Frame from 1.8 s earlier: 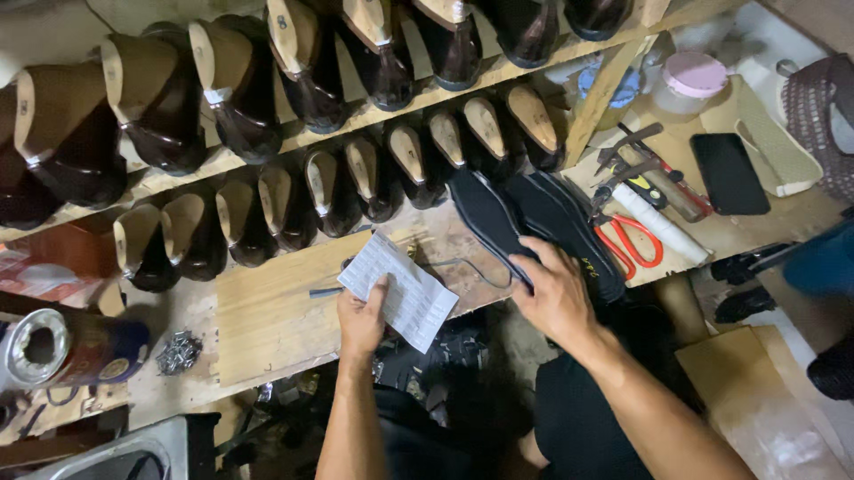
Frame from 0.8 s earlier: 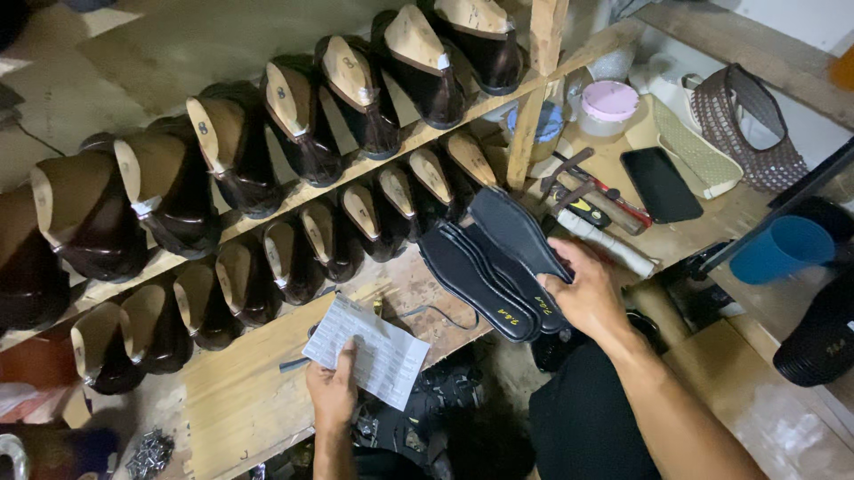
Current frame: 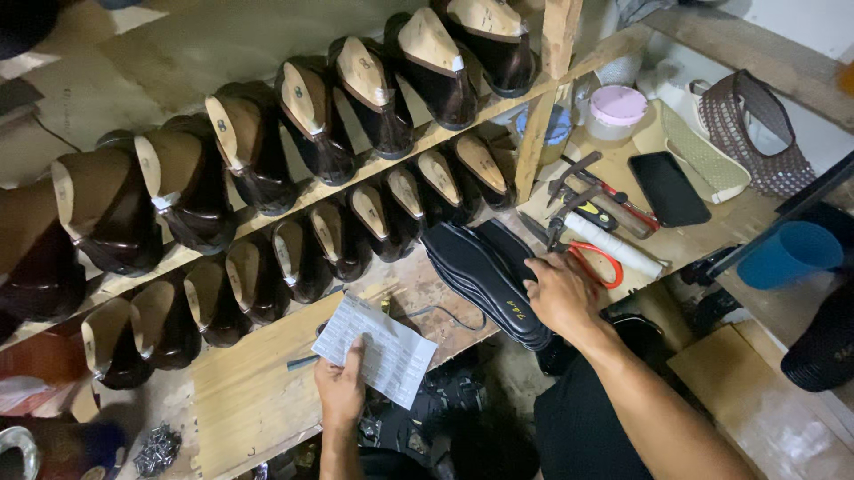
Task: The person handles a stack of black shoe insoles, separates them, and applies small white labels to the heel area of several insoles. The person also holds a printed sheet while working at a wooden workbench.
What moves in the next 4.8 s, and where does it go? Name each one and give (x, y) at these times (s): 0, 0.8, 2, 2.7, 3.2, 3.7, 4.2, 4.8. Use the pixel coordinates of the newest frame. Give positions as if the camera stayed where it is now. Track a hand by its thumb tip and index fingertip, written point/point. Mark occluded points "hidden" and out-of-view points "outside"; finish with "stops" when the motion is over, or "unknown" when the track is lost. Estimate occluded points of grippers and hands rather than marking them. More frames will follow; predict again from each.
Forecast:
white printed label sheet: (376, 349) (378, 344) (377, 342) (377, 341) (371, 342) (455, 409) (459, 401) (464, 370)
stack of black insoles: (483, 283) (483, 283) (456, 266) (447, 312) (448, 309) (439, 307) stops
left hand: (358, 341)/(362, 335) (360, 336)/(365, 329) (359, 335)/(365, 328) (360, 332)/(365, 324) (350, 330)/(354, 323) (431, 383)/(440, 365) (442, 390)/(456, 378) (458, 408)/(468, 398)
right hand: (528, 281)/(529, 259) (527, 260)/(530, 238) (458, 307)/(477, 256) (456, 329)/(485, 286) (466, 324)/(483, 293) (486, 369)/(482, 319) (495, 375)/(494, 335) (504, 359)/(505, 326)

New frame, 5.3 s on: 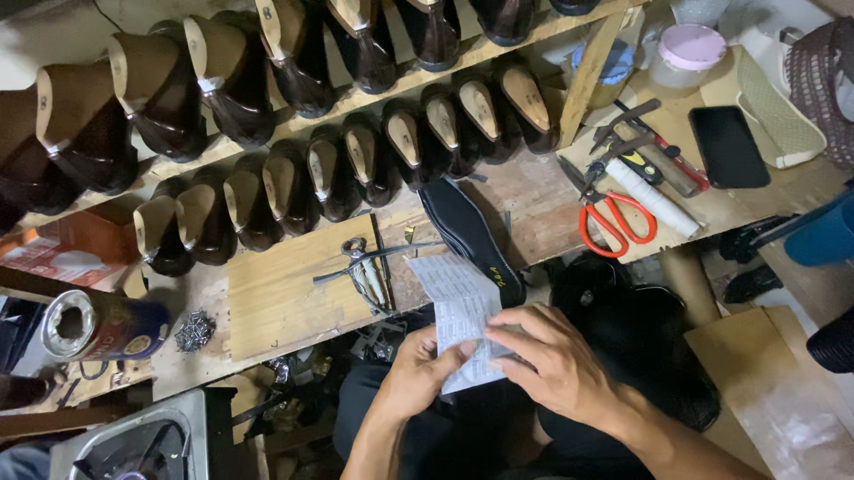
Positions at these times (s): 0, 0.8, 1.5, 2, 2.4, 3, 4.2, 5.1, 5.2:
white printed label sheet: (463, 317) (469, 330) (465, 322) (403, 273) (332, 225) hidden (335, 230) stops
black insole: hidden hidden hidden hidden (472, 232) (472, 232) (523, 207) stops
left hand: (470, 348)/(480, 340) (473, 351)/(482, 351) (461, 341)/(475, 331) (401, 289)/(408, 283) (357, 241)/(360, 236) unknown
right hand: (496, 363)/(491, 332) (500, 367)/(501, 360) (498, 366)/(479, 345) (524, 291)/(524, 258) (506, 246)/(518, 197) (487, 247)/(490, 206) (526, 236)/(538, 200) (484, 248)/(491, 217) (488, 247)/(493, 218)

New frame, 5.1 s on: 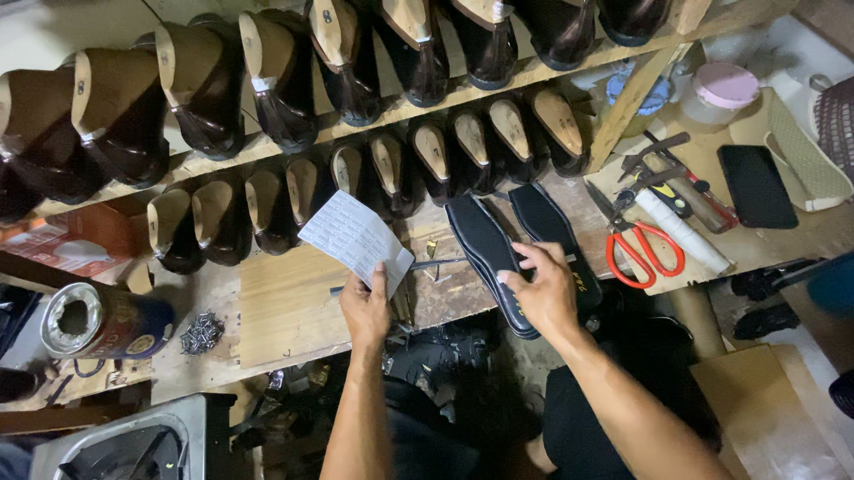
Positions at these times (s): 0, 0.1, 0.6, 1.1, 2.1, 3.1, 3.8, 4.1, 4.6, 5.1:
black insole: (492, 256) (492, 256) (504, 249) (551, 236) (551, 236) hidden hidden hidden hidden hidden
black insole: hidden hidden hidden (497, 265) (496, 254) (554, 239) (554, 239) (554, 239) hidden hidden
black insole: hidden hidden hidden hidden hidden (498, 262) (498, 262) (496, 253) (494, 255) (561, 246)
right hand: (507, 273)/(517, 241) (511, 272)/(518, 243) (513, 286)/(525, 252) (535, 266)/(541, 241) (503, 285)/(511, 252) (517, 275)/(520, 273) (509, 277)/(520, 268) (509, 290)/(517, 271) (514, 298)/(518, 273) (566, 297)/(579, 274)

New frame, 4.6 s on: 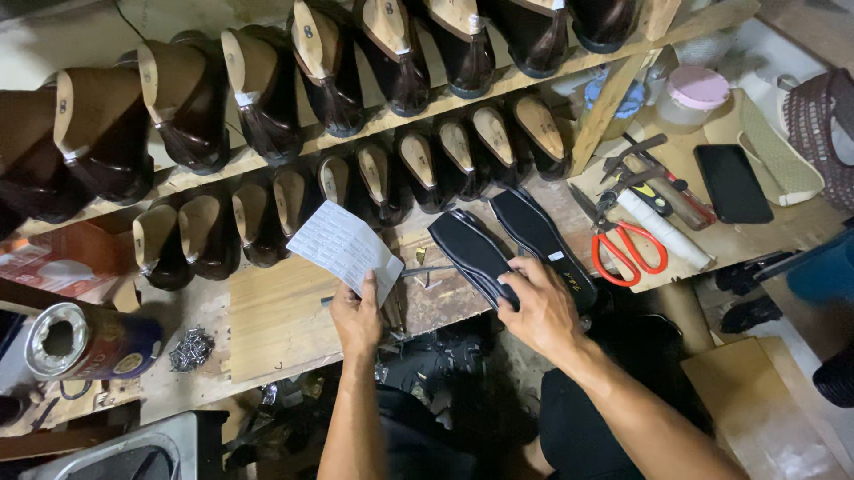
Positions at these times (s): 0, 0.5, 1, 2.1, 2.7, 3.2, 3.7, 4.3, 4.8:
white printed label sheet: (344, 251) (343, 251) (471, 318) (485, 363) (489, 368) (395, 280) (381, 283) stops
black insole: (480, 257) (544, 246) (543, 242) (543, 242) (543, 242) (543, 242) (543, 242) (543, 242) hidden
black insole: hidden (496, 267) (496, 267) (496, 267) (496, 267) (496, 267) (496, 267) (477, 258) (531, 234)
left hand: (369, 274)/(371, 270) (367, 272)/(370, 267) (468, 349)/(474, 338) (474, 350)/(485, 351) (478, 348)/(491, 344) (388, 273)/(392, 279) (377, 278)/(382, 280) stops
right hand: (502, 300)/(505, 274) (552, 296)/(563, 274) (534, 332)/(533, 313) (517, 378)/(514, 363) (517, 385)/(503, 364) (520, 283)/(528, 233) (510, 275)/(509, 232) (498, 291)/(500, 254) (542, 271)/(549, 231)

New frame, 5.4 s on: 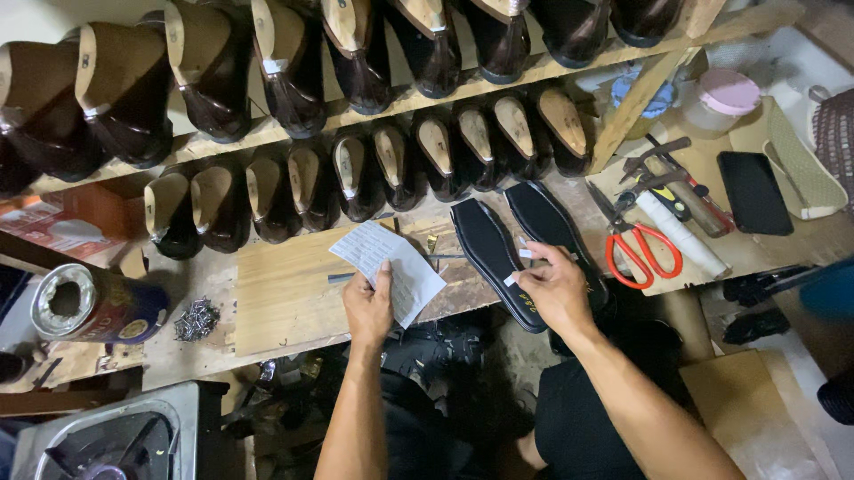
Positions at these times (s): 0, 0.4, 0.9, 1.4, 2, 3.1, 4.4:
black insole: (495, 259) (495, 259) (488, 252) (549, 236) (549, 236) hidden hidden
black insole: hidden hidden hidden (496, 259) (496, 259) (550, 229) (561, 241)
black insole: hidden hidden hidden hidden hidden (502, 263) (488, 252)
right hand: (517, 275)/(527, 245) (507, 278)/(514, 248) (501, 293)/(503, 261) (544, 270)/(548, 242) (513, 278)/(511, 254) (554, 261)/(562, 239) (507, 300)/(513, 282)

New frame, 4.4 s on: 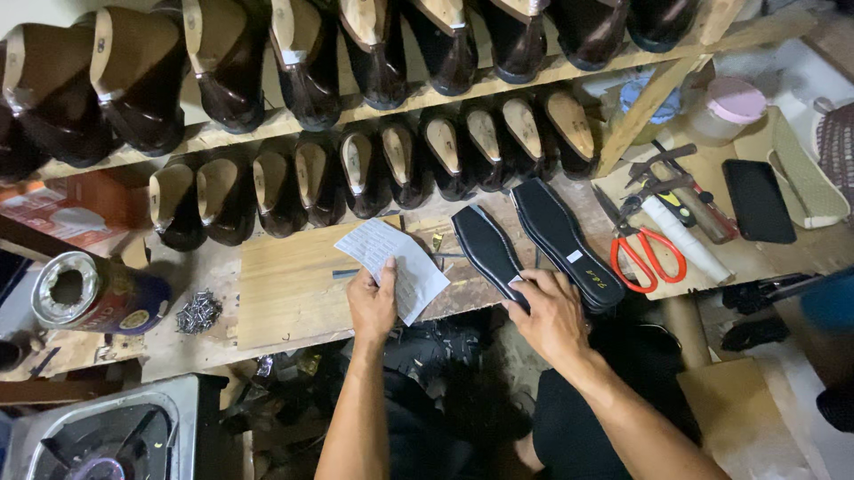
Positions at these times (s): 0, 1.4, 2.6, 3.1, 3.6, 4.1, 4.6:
white printed label sheet: (392, 268) (495, 361) (398, 281) stops
black insole: (492, 253) (562, 242) (562, 242) (562, 242) hidden hidden hidden
black insole: hidden (499, 263) (499, 263) (492, 258) (566, 240) (566, 240) hidden
black insole: hidden hidden hidden hidden (503, 253) (488, 255) (552, 223)
left hand: (390, 262)/(394, 263) (479, 349)/(492, 343) (374, 263)/(375, 259) (375, 267)/(379, 262) stops
right hand: (511, 302)/(517, 284) (536, 362)/(540, 334) (525, 286)/(523, 263) (516, 279)/(517, 256) (521, 273)/(522, 247) (505, 299)/(506, 272) (554, 267)/(556, 257)

